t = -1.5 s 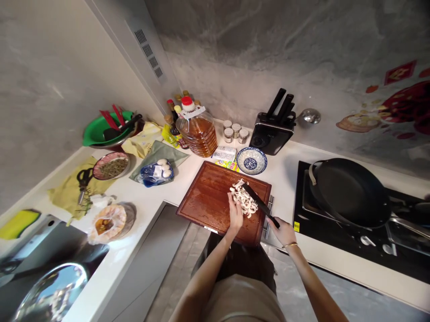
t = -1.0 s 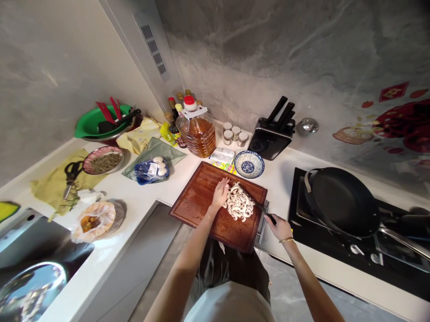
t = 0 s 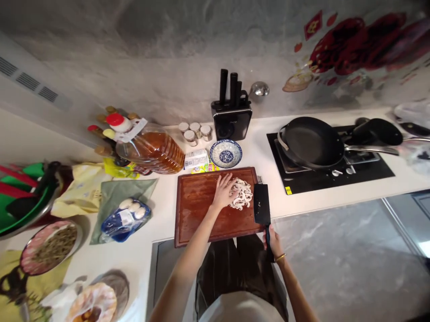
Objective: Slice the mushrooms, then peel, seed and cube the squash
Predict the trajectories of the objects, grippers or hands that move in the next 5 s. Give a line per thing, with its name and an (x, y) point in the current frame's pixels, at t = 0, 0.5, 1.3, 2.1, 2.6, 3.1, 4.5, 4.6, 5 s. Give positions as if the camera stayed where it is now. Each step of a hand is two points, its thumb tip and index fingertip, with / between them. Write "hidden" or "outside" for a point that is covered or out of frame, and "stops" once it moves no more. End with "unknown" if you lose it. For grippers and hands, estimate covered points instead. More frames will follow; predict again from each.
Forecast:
black cleaver: (263, 210) (254, 208) (252, 210) (245, 162) (243, 160) hidden (235, 165) (238, 164) (249, 170)
pile of sliced mushrooms: (241, 194) (240, 194) (233, 191) (226, 155) (221, 150) (223, 153) (223, 152) (223, 152) (226, 154)
left hand: (239, 190)/(239, 179) (232, 189)/(233, 180) (255, 187)/(251, 177) (232, 146)/(228, 141) (238, 153)/(230, 141) (220, 162)/(221, 162) (230, 146)/(229, 144) (228, 143)/(228, 143) (220, 156)/(221, 154)
right hand: (271, 225)/(264, 235) (260, 225)/(253, 234) (257, 217)/(254, 234) (250, 163)/(248, 177) (247, 164)/(243, 176) unknown

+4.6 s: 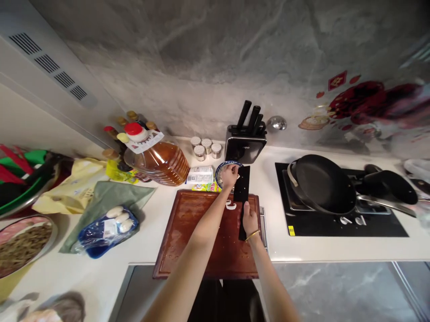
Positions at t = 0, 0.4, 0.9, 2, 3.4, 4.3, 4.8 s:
black cleaver: (243, 191) (254, 200) (250, 233) hidden (213, 206) (213, 206) hidden
large hollow squash piece: (40, 317) (40, 317) (40, 317) (40, 317) (40, 317) outside outside
thin clear plastic bag: (40, 316) (40, 316) (40, 316) (40, 316) outside outside hidden
left hand: (237, 167)/(236, 166) (227, 179)/(228, 178) (234, 206)/(234, 205) (221, 229)/(221, 230) outside outside outside
right hand: (246, 202)/(240, 213) (260, 216)/(251, 227) (257, 256)/(247, 265) unknown

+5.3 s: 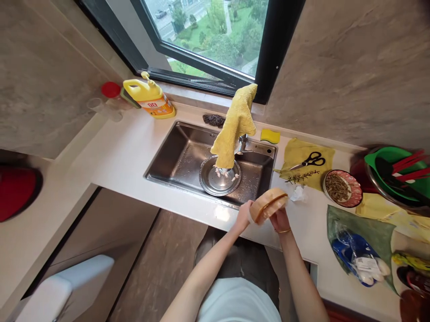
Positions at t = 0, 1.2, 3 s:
large hollow squash piece: (269, 205) (241, 198) (193, 171)
thin clear plastic bag: (266, 209) (261, 202) (285, 198)
left hand: (256, 206)/(256, 206) (233, 196)/(233, 187) (192, 169)/(185, 167)
right hand: (273, 204)/(272, 197) (272, 192)/(267, 190) unknown

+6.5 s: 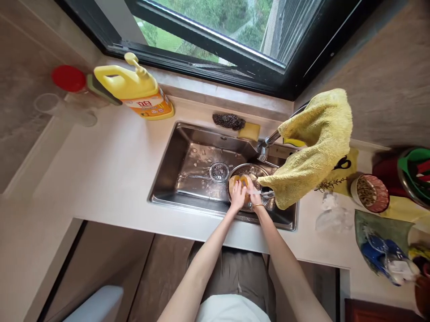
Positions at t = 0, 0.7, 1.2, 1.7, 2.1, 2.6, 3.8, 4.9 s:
curved squash slice: hidden (246, 184) (259, 190) (316, 192) (356, 190) (376, 191) (343, 192) (223, 199)
green peeler: hidden hidden hidden hidden hidden hidden (426, 168) (240, 201)
left hand: (245, 187)/(242, 182) (256, 191)/(254, 189) (261, 198)/(261, 193) (322, 202)/(314, 193) (361, 200)/(353, 190) (382, 202)/(371, 193) (349, 198)/(336, 188) (220, 204)/(225, 195)

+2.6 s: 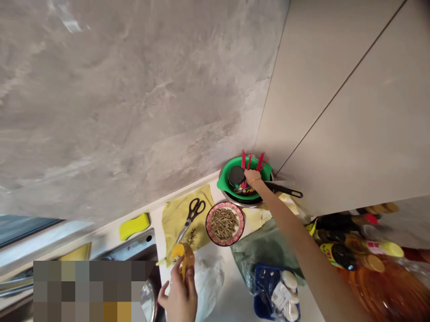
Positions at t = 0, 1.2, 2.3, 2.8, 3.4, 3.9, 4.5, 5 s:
curved squash slice: (183, 256) (136, 301) outside outside outside outside outside outside
green peeler: hidden (234, 180) outside outside outside outside outside outside
chrome faucet lever: outside outside outside (62, 317) (89, 297) stops
left hand: (187, 269)/(184, 259) (135, 311)/(133, 298) outside outside outside outside outside outside
right hand: (247, 178)/(246, 173) (235, 178)/(237, 178) outside outside outside outside outside outside

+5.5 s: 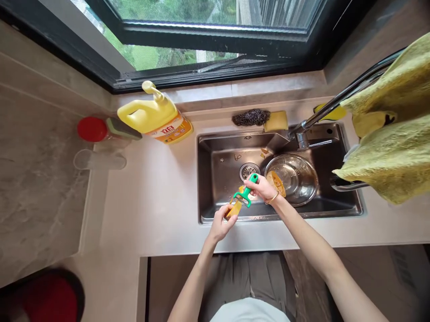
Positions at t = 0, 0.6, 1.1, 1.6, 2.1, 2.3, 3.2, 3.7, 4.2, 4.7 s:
curved squash slice: (236, 206) (239, 206) (237, 206) (237, 203) (232, 199) (232, 191) (248, 204) (247, 209) (238, 204) (235, 206)
green peeler: (247, 191) (263, 175) (255, 181) (255, 185) (263, 178) (262, 189) (259, 192) (255, 195) (251, 188) (246, 187)
left hand: (237, 215)/(236, 214) (241, 215)/(240, 219) (237, 216)/(237, 220) (244, 218)/(243, 208) (239, 210)/(241, 208) (226, 191)/(234, 189) (253, 219)/(249, 217) (253, 216)/(250, 217) (242, 214)/(239, 214) (236, 216)/(235, 217)
right hand: (245, 182)/(248, 183) (257, 171)/(261, 172) (253, 175)/(255, 176) (254, 177)/(256, 178) (262, 171)/(266, 172) (265, 181)/(264, 184) (263, 182)/(261, 186) (254, 184)/(258, 188) (253, 180)/(257, 182) (245, 180)/(251, 183)

